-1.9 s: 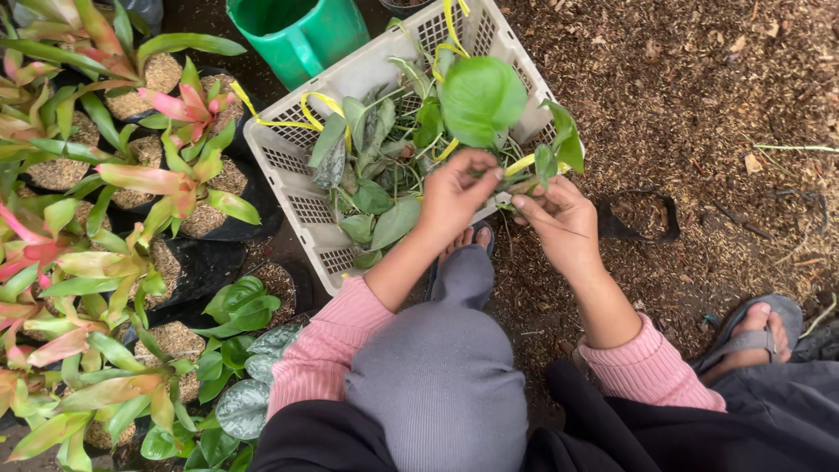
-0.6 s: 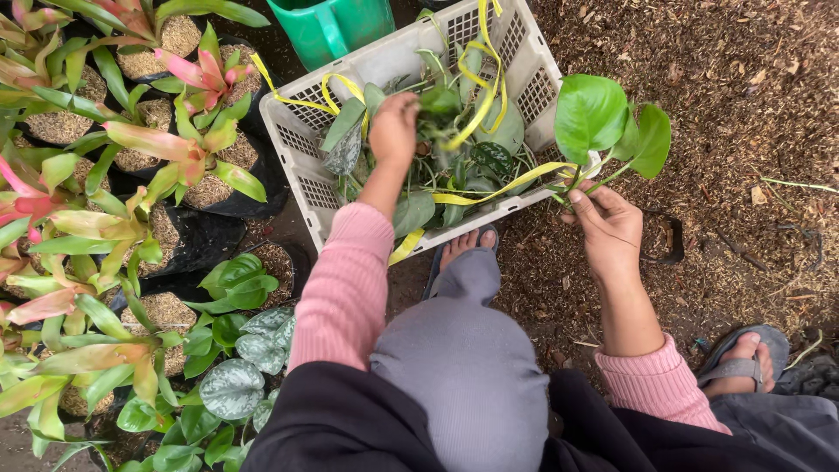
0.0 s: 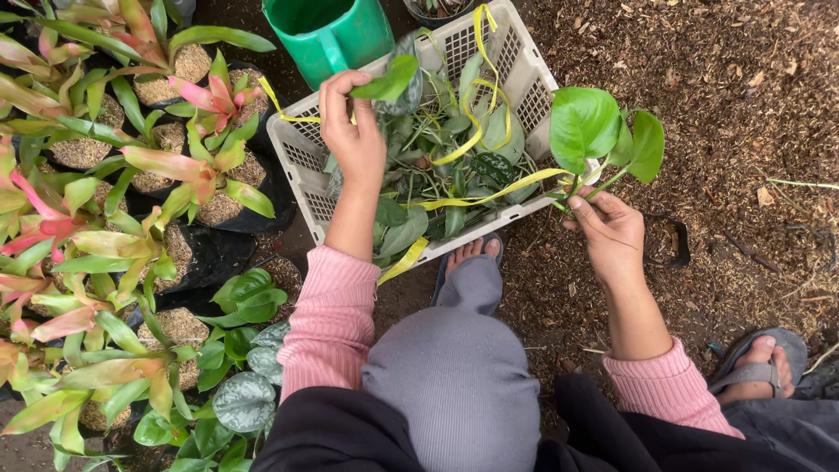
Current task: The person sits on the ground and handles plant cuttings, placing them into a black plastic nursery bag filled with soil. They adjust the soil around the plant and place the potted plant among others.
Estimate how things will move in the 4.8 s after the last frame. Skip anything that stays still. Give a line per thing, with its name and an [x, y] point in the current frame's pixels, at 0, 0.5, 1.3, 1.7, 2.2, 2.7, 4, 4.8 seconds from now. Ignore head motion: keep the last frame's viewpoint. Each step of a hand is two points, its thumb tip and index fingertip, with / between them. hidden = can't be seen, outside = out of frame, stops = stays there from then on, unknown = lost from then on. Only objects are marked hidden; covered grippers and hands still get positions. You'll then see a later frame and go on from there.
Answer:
bunch of green pothos cuttings: [598, 149] [574, 155] [560, 154] [537, 167] [505, 184] [527, 142] [751, 279] [751, 304]
single-leaf pothos cutting: [385, 83] [448, 133] hidden hidden hidden hidden hidden hidden
small rusty knife: hidden hidden hidden hidden [584, 392] [565, 359] hidden outside
left hand: [369, 93]/[375, 79] [446, 133]/[450, 121] [538, 210]/[548, 187] [533, 220]/[537, 201] [527, 243]/[527, 230] [548, 238]/[556, 211] [675, 331]/[681, 275] [691, 326]/[677, 346]
right hand: [576, 199]/[575, 191] [556, 209]/[553, 197] [552, 209]/[555, 192] [554, 224]/[560, 209] [553, 302]/[552, 298] [575, 368]/[551, 335] [703, 320]/[711, 296] [798, 330]/[796, 293]

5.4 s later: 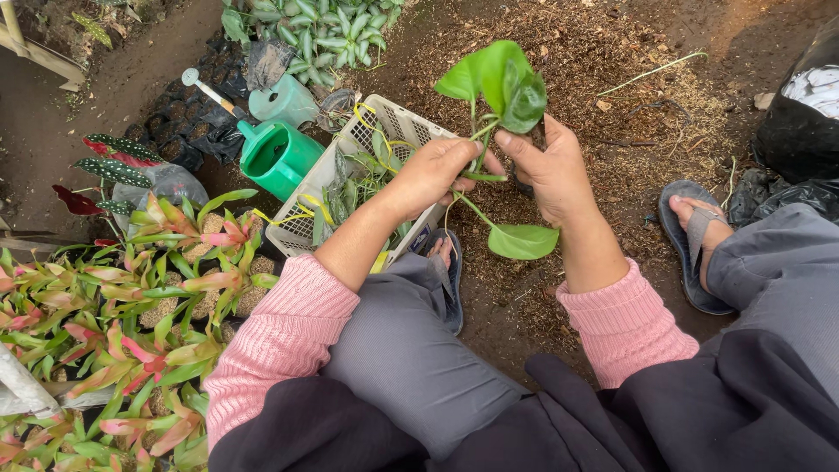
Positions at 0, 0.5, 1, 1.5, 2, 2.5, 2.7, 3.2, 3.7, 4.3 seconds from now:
bunch of green pothos cuttings: [496, 125] [504, 129] [487, 137] [499, 136] [498, 139] [505, 138] [502, 136] [502, 132] [502, 141] [512, 143]
small rusty knife: [541, 128] [540, 132] [538, 135] [518, 140] [499, 145] [507, 148] [506, 149] [527, 146] [556, 132] [564, 119]
left hand: [477, 147]/[495, 173] [484, 146]/[492, 152] [470, 138]/[473, 148] [483, 146]/[494, 147] [488, 150]/[488, 160] [498, 150]/[491, 160] [497, 148]/[491, 158] [497, 147]/[491, 157] [493, 161]/[482, 167] [499, 159]/[502, 165]
right hand: [502, 138]/[503, 119] [505, 137]/[511, 125] [555, 122]/[515, 153] [510, 150]/[502, 130] [501, 153]/[500, 133] [510, 145]/[514, 133] [509, 147]/[512, 132] [519, 136]/[535, 113] [555, 119]/[558, 116] [555, 120]/[558, 90]

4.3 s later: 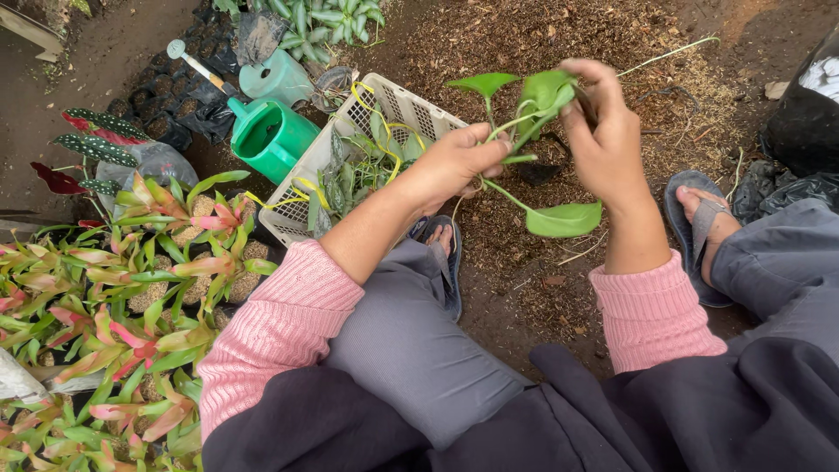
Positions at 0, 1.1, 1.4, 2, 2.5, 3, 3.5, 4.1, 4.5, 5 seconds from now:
bunch of green pothos cuttings: [522, 128] [525, 133] [519, 130] [519, 113] [508, 95] [499, 100] [501, 105] [473, 100] [492, 112] [493, 113]
small rusty knife: [585, 105] hidden hidden hidden [580, 127] [545, 132] [551, 128] [580, 100] [580, 113] [586, 109]
left hand: [507, 146]/[510, 152] [520, 152]/[523, 156] [523, 156]/[527, 157] [518, 132]/[522, 139] [511, 123]/[521, 117] [521, 125]/[525, 123] [541, 139]/[541, 132] [505, 108]/[508, 103] [513, 109]/[512, 104] [515, 117]/[520, 104]
right hand: [569, 105]/[574, 73] [547, 158]/[535, 140] [540, 156]/[531, 141] [568, 145]/[540, 117] [549, 115]/[555, 107] [545, 138]/[544, 114] [554, 137]/[549, 124] [560, 110]/[543, 93] [538, 120]/[537, 112] [545, 124]/[548, 117]

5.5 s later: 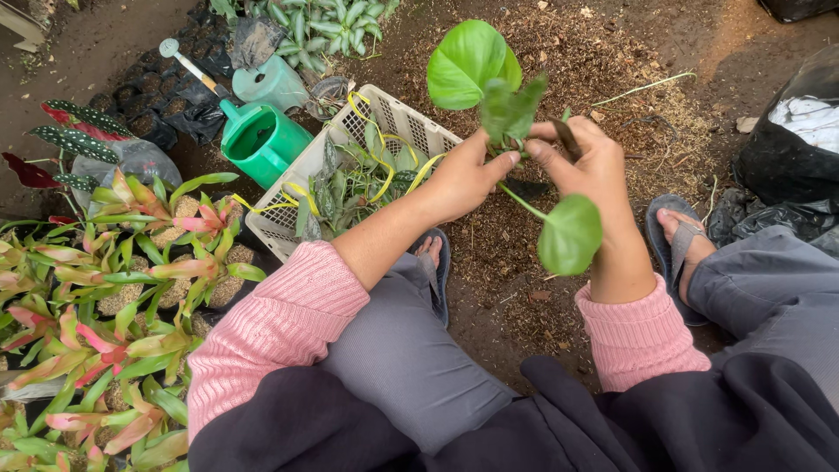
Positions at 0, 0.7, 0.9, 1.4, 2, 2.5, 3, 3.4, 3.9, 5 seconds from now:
bunch of green pothos cuttings: [505, 118] [521, 129] [531, 131] [605, 80] [503, 113] [503, 116] [509, 110] [571, 101] [555, 102] [607, 111]
small rusty knife: [566, 138] [556, 150] [570, 136] [626, 117] [555, 147] [545, 147] [541, 157] [591, 132] [551, 150] [591, 158]
left hand: [515, 155]/[514, 141] [512, 180]/[525, 139] [510, 172]/[520, 130] [487, 151]/[501, 136] [490, 161]/[497, 129] [505, 173]/[500, 140] [504, 182]/[498, 144] [457, 112]/[473, 83] [509, 123]/[532, 109] [534, 207]/[577, 212]
right hand: [532, 145]/[534, 126] [522, 159]/[519, 145] [530, 149]/[534, 143] [578, 118]/[582, 114] [529, 157]/[535, 150] [514, 159]/[516, 148] [509, 165]/[514, 155] [545, 147]/[544, 142] [512, 156]/[511, 150] [547, 160]/[557, 138]

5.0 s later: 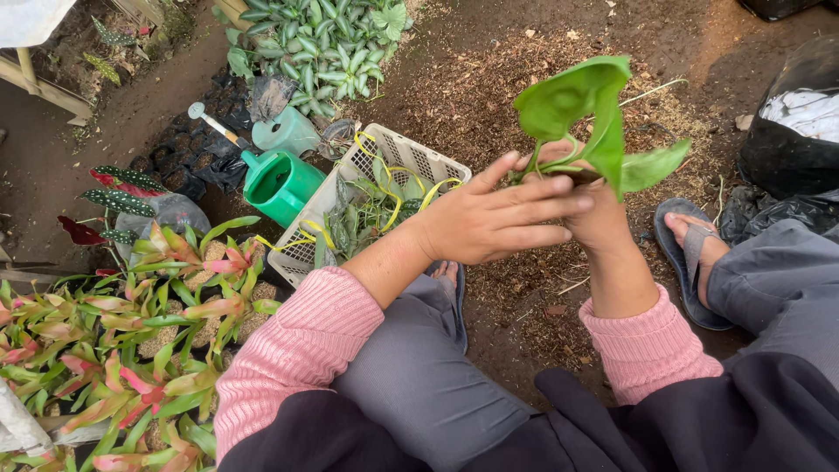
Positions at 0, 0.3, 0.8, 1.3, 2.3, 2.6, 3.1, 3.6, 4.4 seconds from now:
bunch of green pothos cuttings: [583, 128] [544, 130] [529, 134] [514, 140] [434, 105] [422, 109] [471, 155] [497, 181] [519, 186]
small rusty knife: [577, 172] [569, 168] [558, 163] [548, 174] [660, 119] [567, 148] [547, 143] [598, 138] [545, 141]
left hand: [526, 223]/[565, 223] [514, 173]/[508, 123] [511, 189]/[518, 163] [517, 184]/[519, 163] [470, 128]/[476, 121] [465, 127]/[468, 116] [508, 177]/[510, 161] [476, 147]/[520, 162] [510, 194]/[517, 170]
right hand: [536, 178]/[544, 157] [529, 175]/[530, 156] [523, 182]/[530, 176] [524, 175]/[524, 166] [632, 115]/[615, 114] [569, 151]/[545, 124] [560, 150]/[529, 161] [614, 133]/[573, 145] [551, 149]/[539, 161]

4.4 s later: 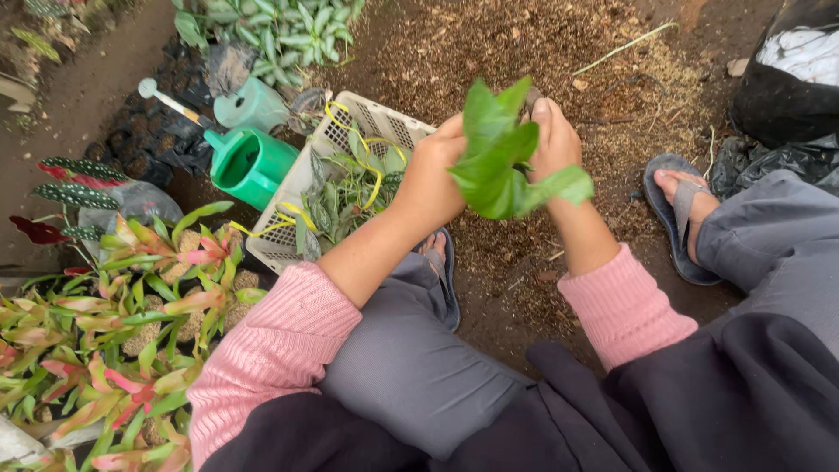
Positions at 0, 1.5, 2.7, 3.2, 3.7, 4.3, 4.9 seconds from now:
bunch of green pothos cuttings: [505, 155] [498, 126] [524, 97] [500, 114] [489, 97] [458, 59] [509, 79]
small rusty knife: [531, 102] [536, 240] stops
left hand: [496, 166]/[503, 139] [482, 168]/[485, 150] [474, 145]/[463, 120] [452, 128]/[488, 134] [466, 136]/[491, 130] [461, 108]/[481, 90] [496, 118]/[515, 107]
right hand: [538, 111]/[525, 125] [495, 163]/[485, 152] [494, 128]/[502, 111] [474, 158]/[476, 139] [473, 147]/[472, 121] [473, 116]/[475, 101] [514, 128]/[511, 107]

